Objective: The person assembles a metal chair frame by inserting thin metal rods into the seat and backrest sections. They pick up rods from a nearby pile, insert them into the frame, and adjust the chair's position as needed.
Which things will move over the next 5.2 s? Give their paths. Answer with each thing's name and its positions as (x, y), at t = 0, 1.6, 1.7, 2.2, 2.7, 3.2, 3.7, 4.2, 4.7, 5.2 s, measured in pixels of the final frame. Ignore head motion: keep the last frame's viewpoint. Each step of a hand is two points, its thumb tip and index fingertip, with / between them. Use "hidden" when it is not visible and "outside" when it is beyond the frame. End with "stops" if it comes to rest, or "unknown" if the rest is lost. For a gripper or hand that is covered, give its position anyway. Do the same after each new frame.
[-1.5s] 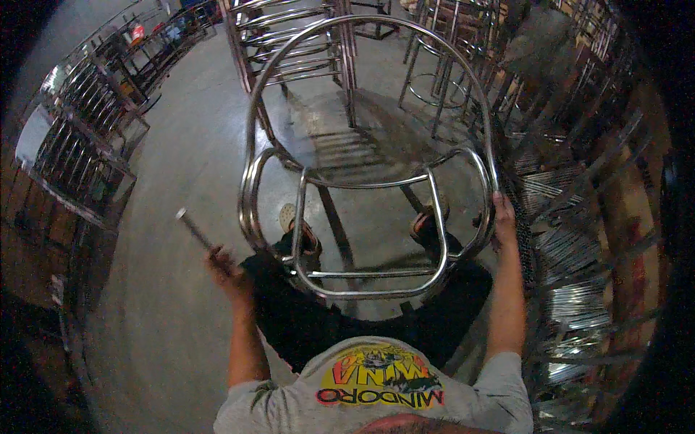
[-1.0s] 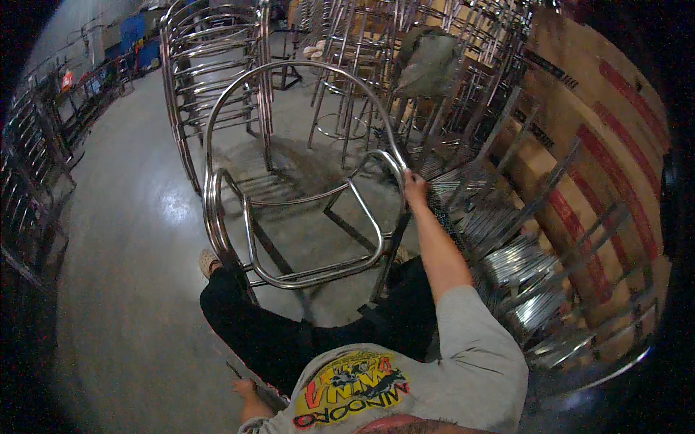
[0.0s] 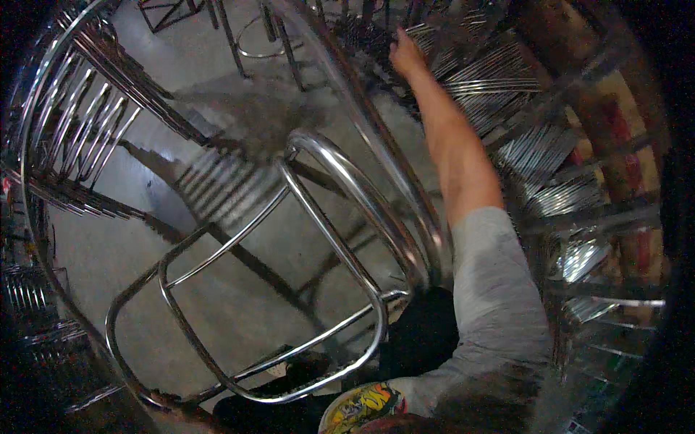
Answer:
chrome tubular chair frame: (228, 233) (225, 265) (225, 265) (225, 265) (225, 265) (208, 337) (221, 334) (235, 297) (238, 300) (228, 269)
thin bent metal rod: hidden (250, 285) (252, 280) (243, 236) (244, 225) (234, 203) (250, 206) (272, 256) (275, 249) (235, 231)
left hand: (154, 389)/(141, 390) (205, 265)/(201, 255) (217, 261)/(207, 251) (285, 277)/(272, 270) (288, 288)/(276, 279) (302, 354)/(304, 359) (337, 368)/(309, 368) (343, 381)/(315, 374) (343, 378)/(315, 377) (333, 364)/(308, 367)
right hand: (387, 45)/(395, 31) (381, 398)/(370, 383) (372, 393)/(361, 378) (319, 333)/(325, 332) (317, 326)/(318, 320) (292, 292)/(303, 295) (289, 290)/(299, 284) (298, 323)/(307, 319) (291, 311)/(301, 304) (292, 339)/(300, 317)

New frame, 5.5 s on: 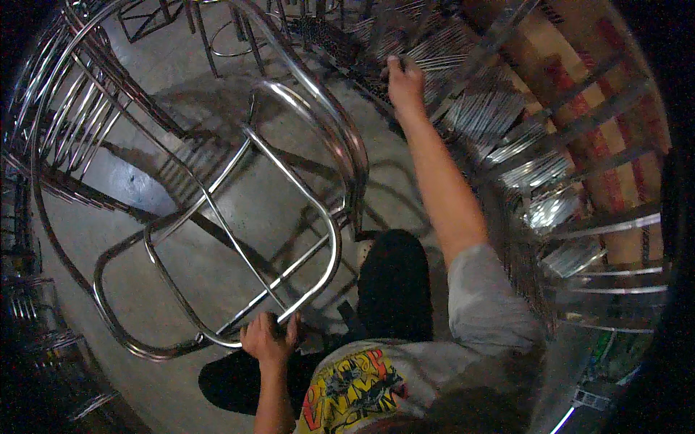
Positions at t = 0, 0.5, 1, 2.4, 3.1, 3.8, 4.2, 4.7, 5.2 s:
chrome tubular chair frame: (206, 190) (202, 187) (203, 184) (199, 193) (199, 193) (199, 193) (199, 193) (191, 211) (195, 214)
thin bent metal rod: (204, 191) (204, 191) (204, 191) (215, 183) (214, 182) (216, 180) (218, 190) (200, 194) (204, 195)
thin bent metal rod: hidden hidden hidden (226, 183) (231, 177) (216, 189) (215, 200) (211, 178) (210, 187)
left hand: (295, 316)/(273, 323) (299, 336)/(274, 341) (295, 324)/(272, 326) (255, 228)/(237, 210) (257, 230)/(237, 211) (257, 233)/(240, 212) (274, 257)/(255, 254) (308, 298)/(282, 301) (315, 309)/(290, 306)
right hand: (390, 55)/(389, 55) (348, 58)/(362, 59) outside (328, 257)/(323, 244) (315, 249)/(314, 235) (303, 255)/(308, 258) (281, 242)/(290, 229) (264, 246)/(273, 234) (264, 250)/(276, 246)

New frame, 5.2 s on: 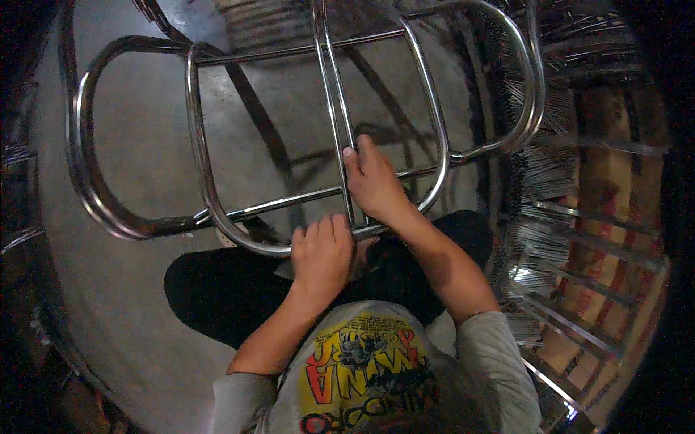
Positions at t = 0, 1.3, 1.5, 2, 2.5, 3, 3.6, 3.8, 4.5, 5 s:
chrome tubular chair frame: (306, 60) (307, 34) (303, 34) (259, 42) (305, 19) (304, 38) stops
thin bent metal rod: hidden hidden hidden hidden hidden (262, 182) (284, 91) (288, 82) (277, 65) (291, 43)
left hand: (360, 241)/(337, 224) (333, 248)/(304, 236) (334, 253)/(307, 236) (284, 260)/(262, 247) (343, 217)/(310, 195) (239, 11)/(247, 18) (280, 14)/(279, 17) (284, 10)/(284, 11) (306, 128)/(303, 141) (302, 93)/(300, 109)
right hand: (347, 149)/(357, 153) (484, 48)/(490, 48) (482, 43)/(483, 41) (507, 25)/(510, 29) (645, 279)/(630, 267) (454, 351)/(457, 342) (388, 239)/(381, 235) (379, 235)/(371, 220) (309, 212)/(312, 184) (336, 173)/(345, 149)

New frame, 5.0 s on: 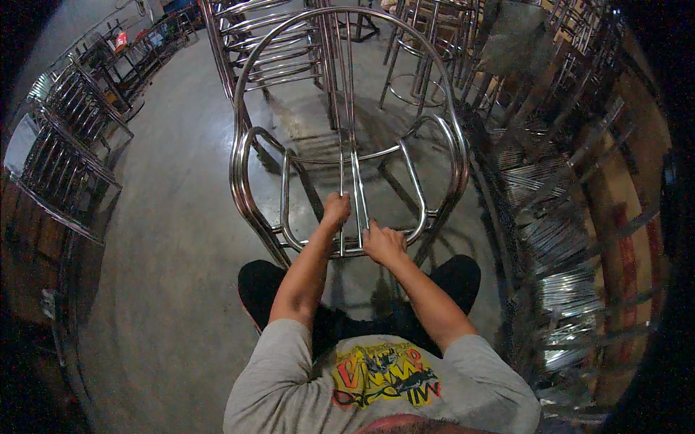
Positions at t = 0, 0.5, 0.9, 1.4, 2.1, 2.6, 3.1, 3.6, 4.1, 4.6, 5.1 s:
thin bent metal rod: hidden hidden hidden hidden hidden (499, 153) (418, 138) (360, 178) (386, 165) (374, 158) (373, 154)
left hand: (348, 192)/(346, 204) (351, 183)/(348, 194) (352, 185)/(349, 194) (334, 218)/(322, 206) (339, 246)/(330, 238) (343, 246)/(333, 234) (372, 145)/(379, 143) (363, 159)/(362, 166) (379, 188)/(360, 173) (379, 187)/(359, 171) (368, 184)/(353, 170)
right hand: (366, 233)/(373, 222) (371, 232)/(377, 225) (371, 232)/(377, 226) (421, 207)/(422, 201) (479, 166)/(482, 158) (541, 116)/(539, 119) (541, 354)/(538, 343) (423, 283)/(410, 278) (414, 245)/(412, 248) (403, 231)/(399, 231) (398, 226)/(398, 228)

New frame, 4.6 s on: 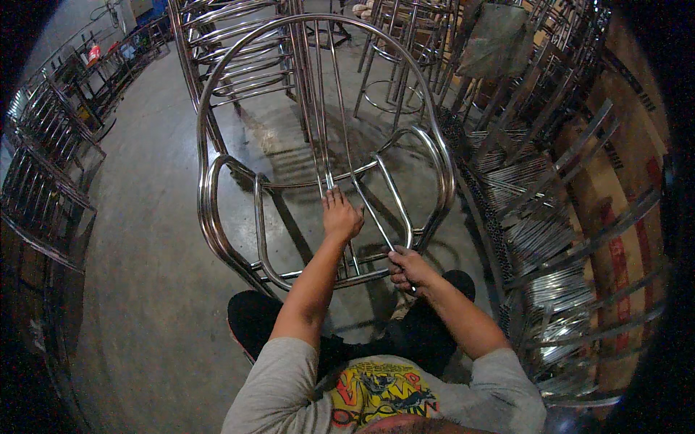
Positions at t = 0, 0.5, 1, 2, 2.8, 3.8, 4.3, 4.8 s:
thin bent metal rod: (354, 178) (353, 174) (352, 175) (336, 175) stops
thin bent metal rod: hidden hidden hidden hidden (490, 171) (482, 155) (410, 156) (308, 216)
left hand: (360, 205)/(338, 189) (348, 203)/(332, 189) (334, 206)/(329, 199) (331, 205)/(328, 206) (315, 211)/(312, 210) (320, 210)/(316, 211) (338, 172)/(350, 164) (308, 183)/(308, 191)
right hand: (389, 253)/(385, 253) (383, 248)/(383, 250) (377, 239)/(378, 243) (352, 222)/(357, 225) (491, 171)/(495, 170) (523, 145)/(516, 144) (417, 385)/(429, 374) (368, 313)/(359, 303)

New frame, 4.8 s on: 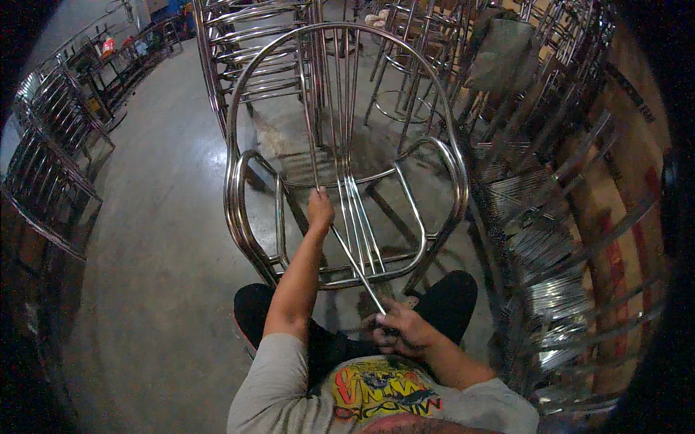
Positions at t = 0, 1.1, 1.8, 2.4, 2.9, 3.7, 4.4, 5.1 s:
thin bent metal rod: (325, 215) (330, 188) (332, 184) (327, 182) (330, 181) (328, 184) (328, 184) hidden
thin bent metal rod: hidden hidden hidden hidden hidden hidden (549, 249) (351, 199)
left hand: (323, 185)/(322, 193) (334, 211)/(332, 220) (332, 218)/(333, 222) (335, 211)/(331, 216) (336, 222)/(331, 224) (341, 259)/(324, 243) (345, 256)/(327, 237) (337, 157)/(343, 164)
right hand: (380, 307)/(371, 298) (333, 272)/(333, 272) (350, 249)/(356, 229) (351, 250)/(357, 230) (352, 248)/(358, 230) (503, 236)/(513, 237) (569, 252)/(565, 252) (470, 344)/(464, 332)

